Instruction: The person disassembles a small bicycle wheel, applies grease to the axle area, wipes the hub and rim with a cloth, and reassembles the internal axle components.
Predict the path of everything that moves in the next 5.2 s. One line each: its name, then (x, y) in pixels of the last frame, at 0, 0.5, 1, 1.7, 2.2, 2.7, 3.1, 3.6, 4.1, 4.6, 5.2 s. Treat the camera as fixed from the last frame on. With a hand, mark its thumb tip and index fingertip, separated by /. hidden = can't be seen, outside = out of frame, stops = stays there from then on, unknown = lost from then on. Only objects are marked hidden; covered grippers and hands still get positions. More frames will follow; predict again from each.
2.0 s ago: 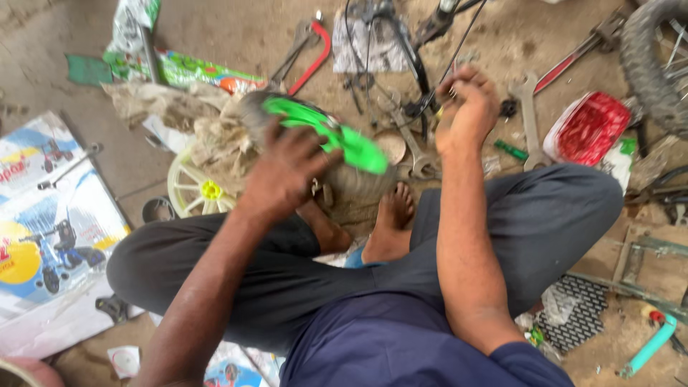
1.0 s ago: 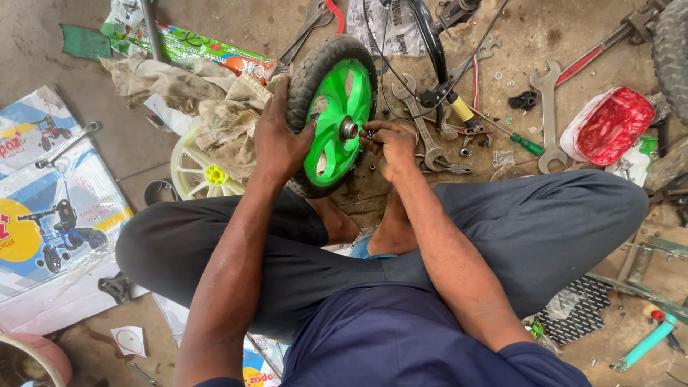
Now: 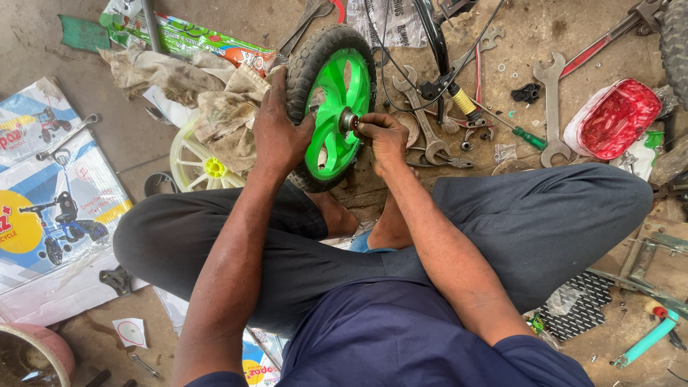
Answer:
green wheel with black tyre: (331, 110) (336, 112) (349, 95) (330, 109) (330, 110) (332, 111) (335, 123) (332, 120) (329, 120) (330, 120) (339, 113)
small metal ball bearing ring: (356, 124) (359, 124) (382, 126) (361, 123) (353, 122) (361, 124) (388, 127) (382, 128) (366, 131) (358, 131) (375, 127)
left hand: (311, 115)/(278, 68) (321, 115)/(288, 63) (335, 129)/(292, 82) (316, 113)/(280, 69) (319, 114)/(287, 72) (327, 117)/(287, 70) (335, 132)/(290, 72) (329, 116)/(285, 70) (322, 112)/(283, 70) (326, 115)/(287, 72) (339, 115)/(296, 64)
right hand: (361, 127)/(364, 119) (364, 126)/(370, 119) (396, 122)/(384, 112) (366, 124)/(363, 116) (358, 124)/(362, 117) (375, 117)/(368, 110) (392, 116)/(381, 113) (388, 127)/(383, 118) (371, 130)/(367, 123) (366, 131)/(364, 124) (383, 110)/(377, 111)

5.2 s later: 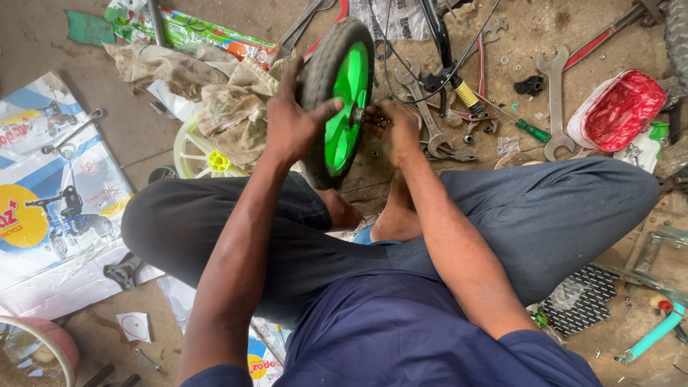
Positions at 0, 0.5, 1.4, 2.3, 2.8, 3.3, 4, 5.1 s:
green wheel with black tyre: (340, 104) (334, 116) (338, 111) (315, 119) (316, 120) (320, 119) (331, 113) (327, 121)
small metal ball bearing ring: (375, 119) (372, 120) (366, 122) (347, 132) (342, 131) (346, 130) hidden hidden
left hand: (340, 105)/(296, 55) (337, 120)/(294, 63) (334, 105)/(284, 52) (292, 109)/(266, 74) (298, 110)/(269, 76) (304, 111)/(270, 74) (321, 106)/(303, 66) (320, 109)/(290, 79)
right hand: (384, 103)/(377, 103) (382, 151)/(377, 146) (386, 130)/(371, 116) (358, 132)/(352, 126) (348, 135)/(348, 128) (350, 130)/(352, 122) (571, 94)/(587, 78) (434, 182)/(443, 170)

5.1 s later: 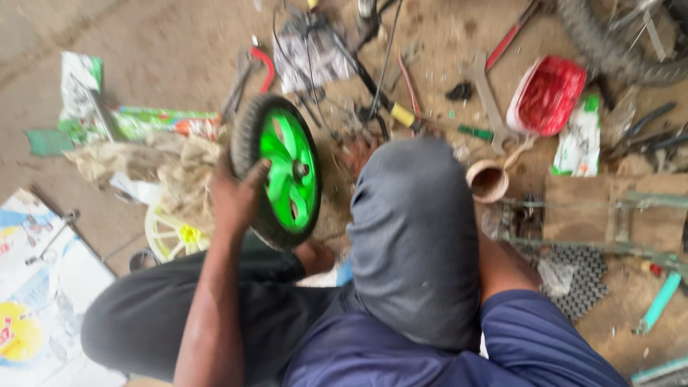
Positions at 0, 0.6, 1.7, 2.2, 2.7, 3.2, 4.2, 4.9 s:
green wheel with black tyre: (277, 172) (286, 181) (298, 171) (333, 172) (340, 173) (330, 164) (297, 180) (321, 226)
small round grease tub: (488, 182) (497, 196) hidden hidden hidden hidden hidden hidden
dirty beige cloth: (161, 167) (161, 167) (161, 167) (161, 167) (181, 176) (172, 169) (167, 177) (167, 177)
dark metal axle rod: hidden hidden hidden hidden hidden (230, 180) (248, 173) (303, 143)
left hand: (266, 163)/(235, 143) (274, 166)/(250, 141) (297, 160)/(279, 149) (374, 211)/(328, 182) (269, 182)/(259, 184) (148, 207)/(134, 206) (251, 192)/(243, 190) (289, 155)/(291, 142)
right hand: (407, 200)/(413, 187) (471, 198)/(514, 190) (463, 195)/(484, 175) (430, 128)/(455, 80) (342, 158)/(350, 114) (328, 152)/(330, 108) (289, 198)/(287, 153) (330, 195)/(326, 181)

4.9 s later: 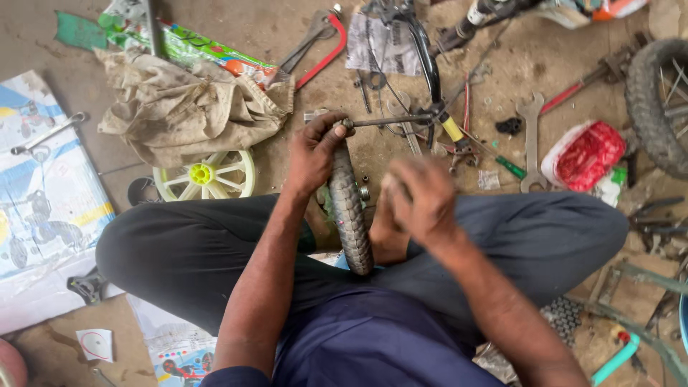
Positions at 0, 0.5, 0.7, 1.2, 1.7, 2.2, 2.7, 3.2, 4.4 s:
dirty beige cloth: (193, 110) (193, 110) (193, 110) (193, 110) (193, 110) (193, 110) (193, 110) (193, 110) (164, 101)
dark metal axle rod: (385, 120) (377, 136) (377, 136) (379, 131) (356, 122) (346, 127) (339, 133) (326, 126) outside
left hand: (343, 127)/(346, 115) (350, 133)/(351, 142) (353, 132)/(353, 137) (355, 135)/(354, 130) (339, 134)/(337, 119) (335, 130)/(333, 118) (317, 134)/(318, 121) (329, 132)/(329, 116) (13, 137)/(59, 136)
right hand: (385, 179)/(389, 165) (360, 149)/(362, 131) (362, 142)/(363, 135) (377, 131)/(380, 136) (386, 117)/(388, 108) (346, 128)/(350, 124) (447, 88)/(451, 69) (327, 127)/(332, 116) (221, 100)/(216, 93)

